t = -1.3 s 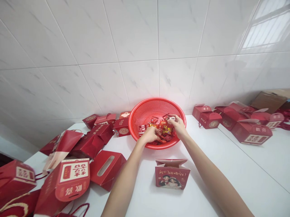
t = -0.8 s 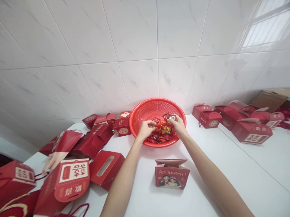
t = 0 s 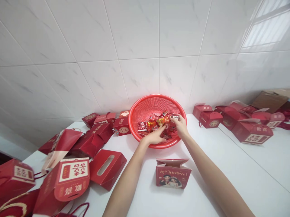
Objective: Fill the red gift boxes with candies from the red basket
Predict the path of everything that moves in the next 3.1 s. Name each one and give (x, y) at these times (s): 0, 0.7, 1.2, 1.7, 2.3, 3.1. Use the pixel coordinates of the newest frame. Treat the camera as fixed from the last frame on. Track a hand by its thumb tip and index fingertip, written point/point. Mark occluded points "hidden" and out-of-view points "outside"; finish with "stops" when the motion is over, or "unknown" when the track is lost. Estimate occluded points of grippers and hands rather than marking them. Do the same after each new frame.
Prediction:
red gift box with wedding couple picture: (173, 175) (173, 175) (173, 175) (174, 174) (177, 171) (172, 153)
bunch of red-wrapped candies: (174, 119) (172, 119) (171, 119) (189, 128) (182, 143) hidden
left hand: (166, 141)/(167, 125) (155, 136)/(159, 123) (153, 129)/(158, 125) (166, 163)/(166, 155) (168, 164)/(169, 158) (164, 146)/(173, 144)
right hand: (171, 118)/(173, 116) (169, 118)/(171, 116) (168, 118)/(169, 115) (188, 133)/(185, 119) (184, 146)/(173, 142) (179, 153)/(170, 125)

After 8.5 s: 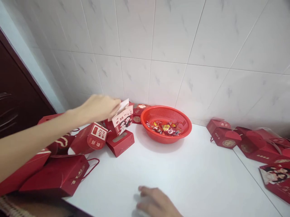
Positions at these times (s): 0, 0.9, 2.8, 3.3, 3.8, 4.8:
pink and red gift box with cartoon couple: (123, 118) (164, 163) stops
left hand: (121, 108)/(114, 114) (168, 133)/(165, 133) (170, 129)/(171, 129) (162, 116)/(168, 117) (159, 117)/(168, 119) (164, 137)/(165, 136)

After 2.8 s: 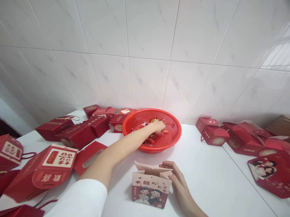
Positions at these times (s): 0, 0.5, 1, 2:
left hand: (158, 135)/(160, 135) (149, 122)/(155, 122) (145, 124)/(155, 124) (152, 146)/(153, 144)

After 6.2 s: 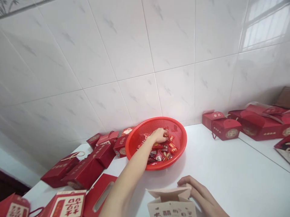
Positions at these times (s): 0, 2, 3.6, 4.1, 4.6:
pink and red gift box with cartoon couple: (171, 206) (176, 216) stops
left hand: (166, 139)/(168, 137) (157, 129)/(157, 125) (160, 158)/(159, 157) (163, 143)/(156, 151) (155, 135)/(152, 137)

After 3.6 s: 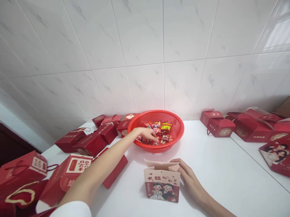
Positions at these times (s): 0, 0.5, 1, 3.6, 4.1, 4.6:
left hand: (155, 142)/(154, 141) (160, 131)/(153, 137) (153, 123)/(151, 124) (152, 145)/(149, 141) (154, 128)/(150, 127) (166, 124)/(161, 121)

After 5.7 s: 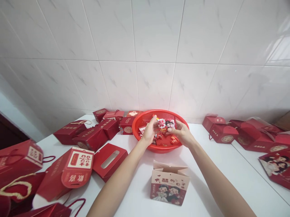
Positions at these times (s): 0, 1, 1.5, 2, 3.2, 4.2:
red plastic basket: (160, 130) (162, 131) (162, 130) (164, 130) (166, 126) (163, 115)
bunch of candies in red and white printed wrappers: (165, 125) (165, 129) (164, 131) (162, 140) hidden hidden
left hand: (160, 116)/(163, 124) (162, 121)/(162, 121) (161, 122)/(161, 123) (160, 128)/(160, 129) (159, 149)/(163, 152) (158, 136)/(160, 138)
right hand: (168, 129)/(167, 123) (172, 123)/(168, 124) (170, 124)/(167, 127) (167, 132)/(164, 133) (175, 140)/(175, 132) (168, 140)/(167, 138)

